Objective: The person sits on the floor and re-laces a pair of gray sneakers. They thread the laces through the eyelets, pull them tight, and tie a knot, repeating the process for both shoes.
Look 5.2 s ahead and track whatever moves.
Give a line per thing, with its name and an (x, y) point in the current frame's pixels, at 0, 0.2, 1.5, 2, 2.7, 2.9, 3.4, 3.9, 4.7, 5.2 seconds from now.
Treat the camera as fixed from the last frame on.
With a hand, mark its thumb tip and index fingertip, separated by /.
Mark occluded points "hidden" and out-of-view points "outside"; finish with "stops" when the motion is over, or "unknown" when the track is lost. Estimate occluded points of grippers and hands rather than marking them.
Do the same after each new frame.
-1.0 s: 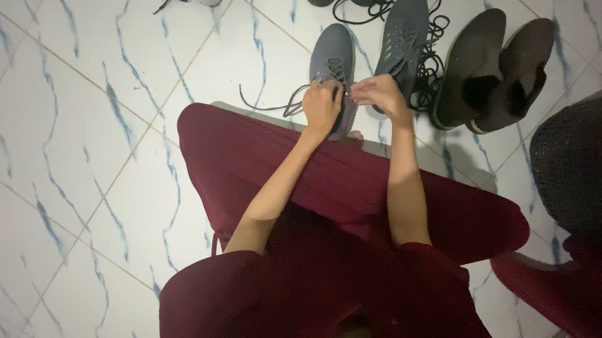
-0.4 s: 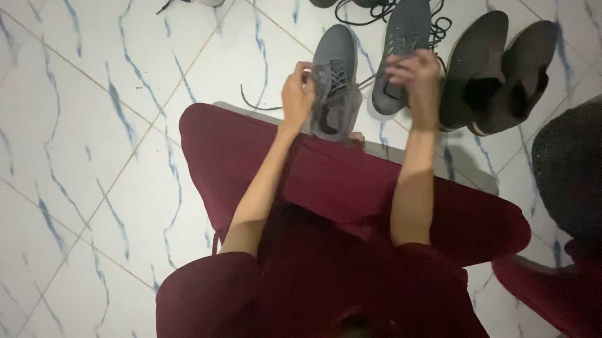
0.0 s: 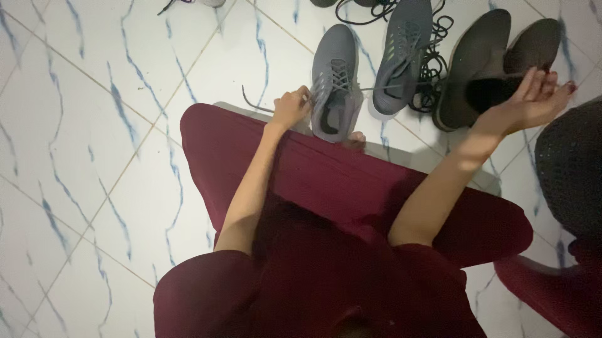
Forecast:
gray shoelace: (352, 89) (351, 89) (326, 93) (323, 92) (322, 90) (320, 90) (294, 89) (308, 92) (297, 80) (305, 98)
left hand: (307, 101)/(308, 100) (307, 92)/(309, 98) (320, 101)/(320, 96) (315, 99)/(318, 95) (317, 95)/(316, 91) (302, 80)/(307, 80) (185, 43)/(191, 47) (308, 90)/(310, 84) (208, 21)/(218, 29) (341, 98)/(343, 95)
right hand: (564, 95)/(559, 74) (561, 96)/(572, 74) (338, 93)/(338, 88) (329, 94)/(330, 91) (328, 93)/(333, 80) (337, 95)/(344, 79) (349, 97)/(359, 88) (347, 100)/(356, 94) (351, 105)/(357, 95) (355, 104)/(355, 96)

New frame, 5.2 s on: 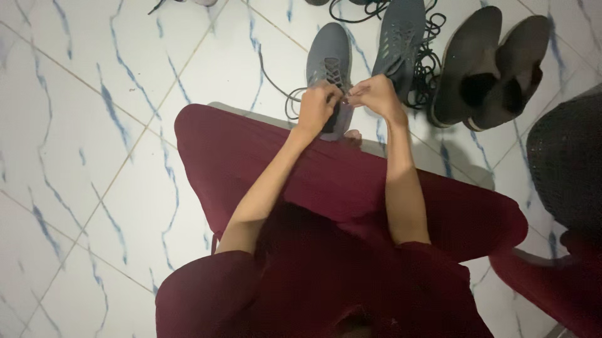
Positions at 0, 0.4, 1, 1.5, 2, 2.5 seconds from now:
gray shoelace: (301, 96) (302, 95) (330, 88) (340, 91) (331, 92) (330, 89)
left hand: (337, 95)/(340, 92) (340, 94)/(338, 89) (312, 80)/(313, 71) (302, 105)/(305, 102) (282, 89)/(280, 94) (310, 90)/(310, 92)
right hand: (351, 100)/(351, 93) (352, 101)/(350, 94) (387, 72)/(381, 70) (491, 62)/(484, 66) (502, 68)/(494, 71) (356, 89)/(359, 105)

